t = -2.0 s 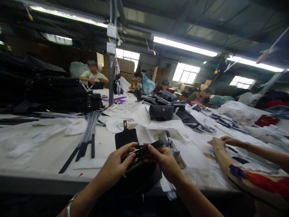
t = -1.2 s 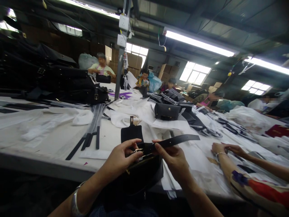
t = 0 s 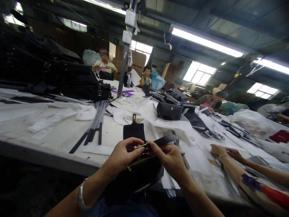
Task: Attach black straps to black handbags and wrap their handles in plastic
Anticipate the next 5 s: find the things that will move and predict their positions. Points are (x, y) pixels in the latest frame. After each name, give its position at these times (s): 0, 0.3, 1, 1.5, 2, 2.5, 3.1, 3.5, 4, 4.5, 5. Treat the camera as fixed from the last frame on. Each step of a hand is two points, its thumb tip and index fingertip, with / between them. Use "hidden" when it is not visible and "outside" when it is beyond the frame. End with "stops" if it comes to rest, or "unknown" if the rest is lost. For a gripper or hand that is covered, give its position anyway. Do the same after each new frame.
black handbag with gold zipper: (139, 171) (138, 171) (136, 171) (136, 170) (133, 175) (144, 169) (141, 168) (141, 166) (140, 167) stops
black buckled strap with plastic wrap: (153, 144) (153, 144) (152, 143) (151, 143) (157, 148) (153, 143) (148, 147) (146, 149) (145, 153) (143, 151) (142, 152)
left hand: (129, 151)/(127, 148) (128, 152)/(126, 148) (126, 151)/(125, 150) (127, 153)/(127, 148) (127, 155)/(127, 147) (124, 159)/(126, 145) (119, 153)/(117, 144) (118, 152)/(117, 144) (119, 153)/(119, 144) (118, 154)/(119, 145) (121, 159)/(119, 149)
right hand: (134, 147)/(130, 154) (135, 147)/(130, 146) (134, 145)/(130, 144) (134, 147)/(130, 145) (125, 155)/(119, 151) (182, 111)/(170, 104) (142, 135)/(147, 143) (132, 142)/(137, 148) (130, 139)/(135, 144) (125, 142)/(128, 145) (119, 148)/(131, 156)

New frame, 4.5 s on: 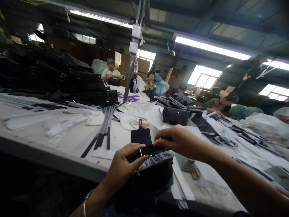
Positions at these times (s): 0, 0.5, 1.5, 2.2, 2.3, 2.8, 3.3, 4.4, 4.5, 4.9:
black handbag with gold zipper: (151, 172) (151, 173) (146, 180) (143, 169) (144, 169) (145, 166) (147, 168) (148, 166) (148, 165) (149, 169)
black buckled strap with plastic wrap: (155, 158) (154, 159) (142, 170) (148, 150) (147, 151) (145, 149) (147, 150) (149, 153) (148, 154) (146, 158)
left hand: (130, 160)/(130, 151) (132, 165)/(129, 155) (107, 175)/(112, 168) (67, 168)/(70, 161) (64, 162)/(65, 156) (119, 159)/(119, 152) (125, 165)/(127, 156) (122, 160)/(122, 150) (122, 160)/(121, 151) (123, 163)/(121, 152)
right hand: (137, 148)/(140, 152) (131, 154)/(142, 162) (121, 175)/(120, 164) (135, 149)/(133, 145) (132, 152)/(131, 146) (127, 151)/(127, 146) (130, 156)/(126, 149) (131, 136)/(133, 139) (130, 150)/(133, 151) (128, 153)/(124, 150)

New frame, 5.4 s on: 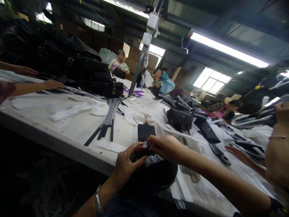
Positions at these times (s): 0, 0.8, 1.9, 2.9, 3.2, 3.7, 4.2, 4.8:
black handbag with gold zipper: (156, 169) (156, 171) (150, 168) (146, 163) (147, 167) (147, 167) (148, 165) (149, 161)
black buckled strap with plastic wrap: (153, 159) (153, 160) (137, 155) (154, 141) (158, 144) stops
left hand: (127, 160)/(126, 147) (127, 162)/(127, 152) (89, 175)/(88, 168) (117, 157)/(118, 154) (119, 159)/(120, 157) (120, 161)/(120, 159) (119, 163)/(121, 161) (119, 165)/(119, 163)

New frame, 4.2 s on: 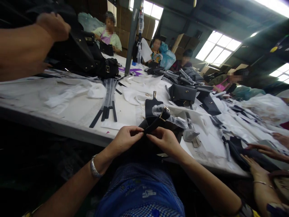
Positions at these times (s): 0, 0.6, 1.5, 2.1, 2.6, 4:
black handbag with gold zipper: (156, 136) (156, 132) (155, 128) (155, 125) (156, 128) (165, 139)
black buckled strap with plastic wrap: (167, 116) (167, 114) (165, 113) (165, 110) (165, 112) (180, 102)
left hand: (127, 136)/(128, 135) (127, 138)/(127, 137) (128, 135)/(125, 134) (125, 135)/(123, 136) (128, 138)/(126, 138) (136, 126)/(138, 114)
right hand: (130, 138)/(128, 135) (130, 139)/(130, 139) (130, 135)/(131, 136) (129, 136)/(127, 136) (128, 140)/(128, 135) (150, 124)/(144, 105)

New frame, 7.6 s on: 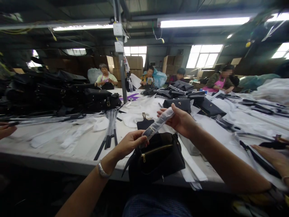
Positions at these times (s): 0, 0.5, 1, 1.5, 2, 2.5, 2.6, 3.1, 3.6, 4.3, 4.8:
black handbag with gold zipper: (156, 158) (145, 144) (133, 139) (140, 133) (136, 130) (129, 131) (129, 131) (136, 131) (150, 155) (152, 157) (153, 152)
black buckled strap with plastic wrap: (159, 122) (148, 112) (109, 116) (114, 119) (116, 114) (101, 136) (100, 139) (106, 122) (150, 119) (150, 129) (161, 126)
left hand: (130, 139)/(131, 143) (130, 137)/(132, 132) (116, 162)/(112, 158) (128, 145)/(130, 145) (123, 151)/(127, 156) (115, 163)/(117, 171) (102, 157)/(107, 165) (109, 143)/(105, 144) (141, 154)/(141, 147) (126, 157)/(123, 147) (123, 156)/(124, 150)
right hand: (155, 107)/(144, 112) (134, 96)/(126, 106) (134, 158)/(131, 156) (132, 152)/(128, 143) (130, 151)/(128, 154) (116, 156)/(117, 164) (122, 149)/(123, 153) (133, 141)/(134, 139) (146, 180)/(147, 166) (147, 186)/(144, 182) (137, 182)/(131, 187)

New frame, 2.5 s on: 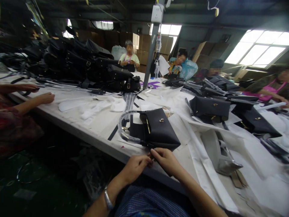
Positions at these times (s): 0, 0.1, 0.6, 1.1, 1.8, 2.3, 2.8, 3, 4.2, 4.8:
black handbag with gold zipper: (157, 128) (157, 128) (165, 131) (179, 166) (182, 170) (187, 166) (187, 160) (187, 161) (190, 165) (189, 166)
black buckled strap with plastic wrap: (121, 124) (119, 127) (130, 109) (192, 122) (188, 134) (212, 136) (216, 138) (216, 137) (222, 129) (221, 128)
clear plastic sleeve: (137, 147) (137, 147) (137, 147) (137, 147) (137, 147) (137, 147) (138, 150) (140, 149) (160, 216) outside
left hand: (133, 160)/(133, 167) (119, 148)/(121, 156) (130, 135)/(124, 134) (173, 164)/(174, 155) (148, 159)/(145, 145) (144, 155)/(145, 148) (127, 144)/(125, 144) (128, 138)/(127, 138) (136, 215)/(132, 209) (140, 215)/(135, 208)
right hand: (135, 152)/(134, 160) (144, 147)/(143, 151) (158, 141)/(156, 137) (166, 191)/(167, 174) (171, 204)/(166, 195) (163, 197)/(151, 197) (163, 192)/(153, 190) (164, 192)/(153, 190) (173, 184)/(163, 181) (171, 184)/(161, 182)

